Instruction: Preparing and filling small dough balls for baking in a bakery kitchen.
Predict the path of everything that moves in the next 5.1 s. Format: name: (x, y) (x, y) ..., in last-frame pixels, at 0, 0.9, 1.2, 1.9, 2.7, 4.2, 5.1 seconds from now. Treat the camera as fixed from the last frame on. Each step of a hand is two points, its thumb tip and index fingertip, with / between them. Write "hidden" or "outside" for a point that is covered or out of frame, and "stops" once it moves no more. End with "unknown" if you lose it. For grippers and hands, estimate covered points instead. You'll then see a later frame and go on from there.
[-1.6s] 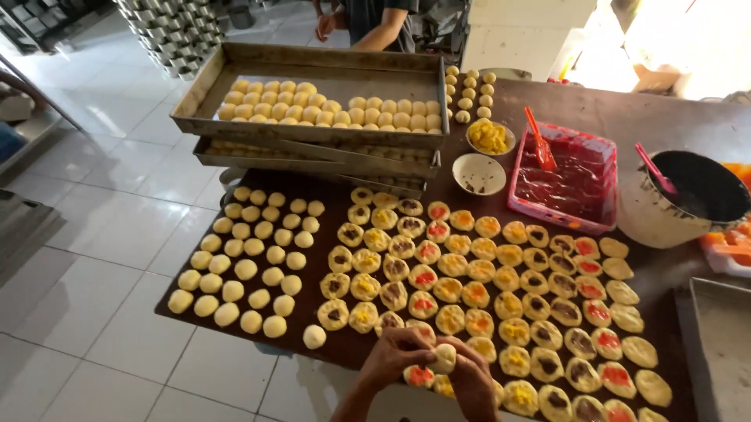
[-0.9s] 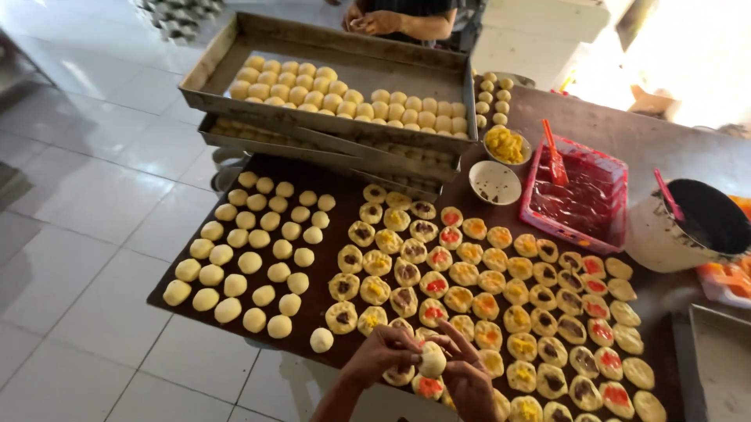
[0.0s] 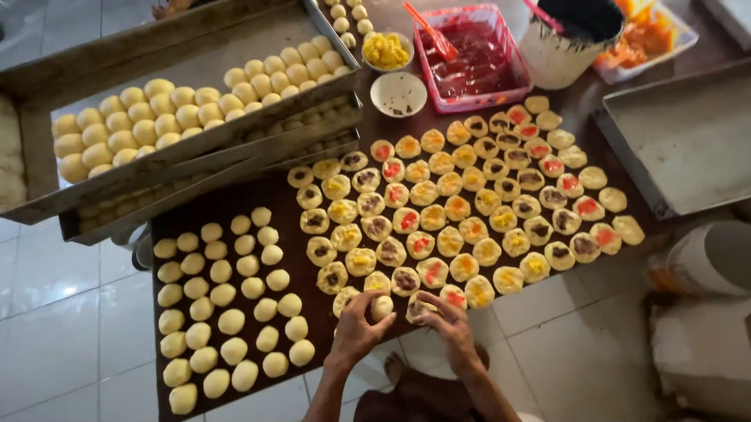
dough piece with purple-brown filling: (420, 311) (420, 311) (432, 297) (454, 283) (457, 290) (422, 296) (425, 298)
dough piece with red filling: (453, 299) (453, 299) (453, 299) (453, 299) (453, 299) (466, 287) (460, 286)
left hand: (396, 318)/(385, 294) (396, 316)/(378, 298) (396, 320)/(382, 298) (449, 303)/(440, 282) (452, 300)/(432, 271) (429, 304)/(420, 282) (449, 306)/(433, 277)
right hand: (426, 313)/(422, 291) (433, 319)/(435, 318) (429, 308)/(434, 308) (465, 294)/(462, 265) (468, 312)/(470, 289) (459, 309)/(457, 299) (491, 285)/(482, 271)

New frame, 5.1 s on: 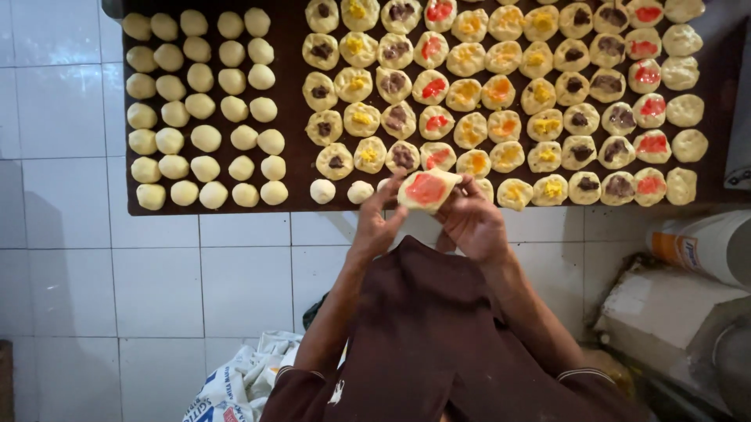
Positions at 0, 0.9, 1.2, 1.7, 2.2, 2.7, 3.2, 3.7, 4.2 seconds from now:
dough piece with red filling: (427, 189) (417, 193) (411, 190) (413, 190) (394, 195) (415, 192) stops
dough piece with orange filling: (482, 190) (482, 190) (482, 190) (482, 190) (482, 190) (482, 190) (482, 190) (485, 197) (445, 209)
left hand: (409, 206)/(404, 171) (411, 211)/(411, 172) (411, 191)/(408, 173) (413, 191)/(417, 161) (384, 179)/(405, 183) (368, 197)/(347, 164) (420, 192)/(404, 154) (384, 188)/(383, 169) (425, 221)/(425, 197)
right hand: (459, 197)/(456, 180) (428, 209)/(433, 194) (420, 212)/(421, 200) (424, 208)/(425, 191) (456, 200)/(457, 175) (415, 195)/(410, 182) (470, 218)/(474, 215) (489, 206)/(489, 200) (461, 226)/(456, 188)

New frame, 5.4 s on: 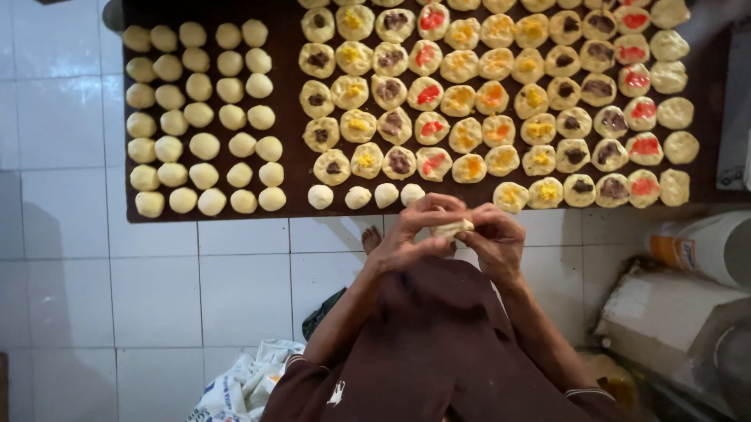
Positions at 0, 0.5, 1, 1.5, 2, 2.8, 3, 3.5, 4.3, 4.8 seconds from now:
dough piece with orange filling: (452, 227) (432, 212) (441, 187) (431, 190) stops
dough piece with chocolate filling: (332, 166) (332, 166) (332, 166) (332, 166) (335, 151) (367, 195) (359, 194) (357, 197) (378, 205) (386, 192)
left hand: (449, 241)/(462, 217) (421, 202)/(437, 192) (370, 191)/(344, 158) (331, 159)/(313, 149) (348, 146)/(343, 133) (373, 197)/(362, 173) (368, 194)/(357, 172) (372, 204)/(363, 173) (381, 203)/(390, 190) (384, 197)/(394, 178)
right hand: (461, 232)/(470, 218) (434, 216)/(435, 202) (436, 197)/(442, 166) (436, 191)/(437, 176) (458, 177)/(458, 162) (379, 215)/(378, 195) (381, 212)/(376, 199) (390, 207)/(387, 198) (392, 210)/(395, 194) (399, 196)/(392, 183)

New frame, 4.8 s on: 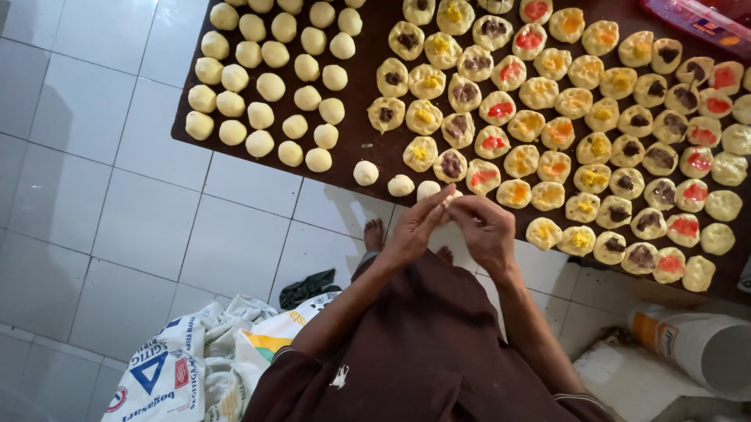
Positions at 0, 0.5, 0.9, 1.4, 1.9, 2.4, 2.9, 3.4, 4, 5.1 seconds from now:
dough piece with chocolate filling: (451, 203) (374, 145) stops
dough piece with yellow filling: (420, 154) (420, 154) (420, 154) (427, 163) (426, 163) (459, 201) (433, 212) (448, 208) (405, 191) (401, 152)
left hand: (439, 206)/(452, 192) (390, 147)/(378, 128) (404, 158)/(415, 144) (423, 168)/(421, 151) (426, 170)/(426, 155) (440, 218)/(451, 181) (424, 220)/(428, 202) (438, 215)/(453, 202) (396, 178)/(414, 160) (403, 202)/(403, 181)
right hand: (455, 210)/(453, 196) (461, 240)/(461, 220) (470, 246)/(471, 227) (464, 249)/(464, 231) (456, 248)/(456, 231) (462, 227)/(469, 199) (442, 219)/(456, 202) (447, 225)/(484, 201) (408, 212)/(416, 172) (444, 175)/(446, 171)

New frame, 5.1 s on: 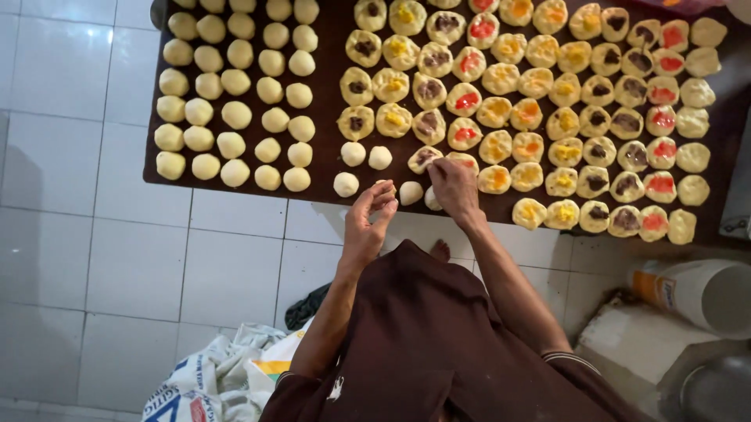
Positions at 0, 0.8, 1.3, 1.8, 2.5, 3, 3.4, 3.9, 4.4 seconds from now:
dough piece with purple-brown filling: (425, 159) (434, 195) (427, 198) (393, 221) (322, 188) (351, 186) (408, 149) (424, 147) (424, 147)
dough piece with red filling: (464, 165) (464, 165) (464, 165) (464, 165) (464, 165) (464, 165) (464, 165) (464, 165) (472, 146)
left hand: (393, 202)/(389, 182) (426, 198)/(426, 177) (425, 203)/(414, 170) (403, 221)/(405, 199) (339, 178)/(353, 163) (329, 170)/(373, 159) (362, 169)/(361, 142) (366, 172)/(364, 152) (400, 164)/(403, 149)
right hand: (429, 168)/(430, 164) (444, 221)/(449, 207) (445, 202)/(445, 188) (410, 208)/(412, 198) (364, 190)/(363, 166) (360, 199)/(359, 172) (406, 154)/(409, 138) (479, 161)/(487, 167) (481, 150)/(479, 149)

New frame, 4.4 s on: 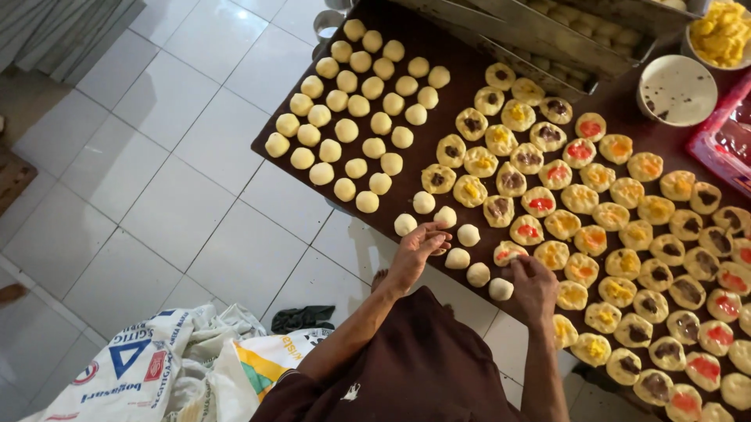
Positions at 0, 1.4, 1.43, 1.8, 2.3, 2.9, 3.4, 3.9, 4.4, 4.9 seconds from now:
dough piece with red filling: (509, 253) (482, 251) (482, 250) (492, 268) (497, 275) (469, 251) (491, 243) (475, 253) (475, 253) hidden
dough piece with orange filling: (571, 295) (571, 295) (571, 295) (571, 295) (571, 295) (571, 295) (571, 295) (571, 295) (570, 276) (527, 241)
left hand: (441, 237)/(449, 226) (475, 268)/(489, 239) (480, 263)/(490, 234) (471, 269)/(492, 256) (496, 268)/(507, 257) (464, 234)/(481, 246) (438, 239)/(432, 209) (435, 241)/(443, 230) (460, 255)/(469, 248) (452, 266)/(458, 252)
right hand: (516, 261)/(514, 258) (496, 273)/(499, 261) (497, 272)/(500, 261) (496, 279)/(509, 267) (501, 282)/(507, 275) (472, 276)/(487, 245) (486, 249)/(491, 234) (506, 291)/(506, 296) (526, 292)/(523, 290) (482, 279)/(499, 253)

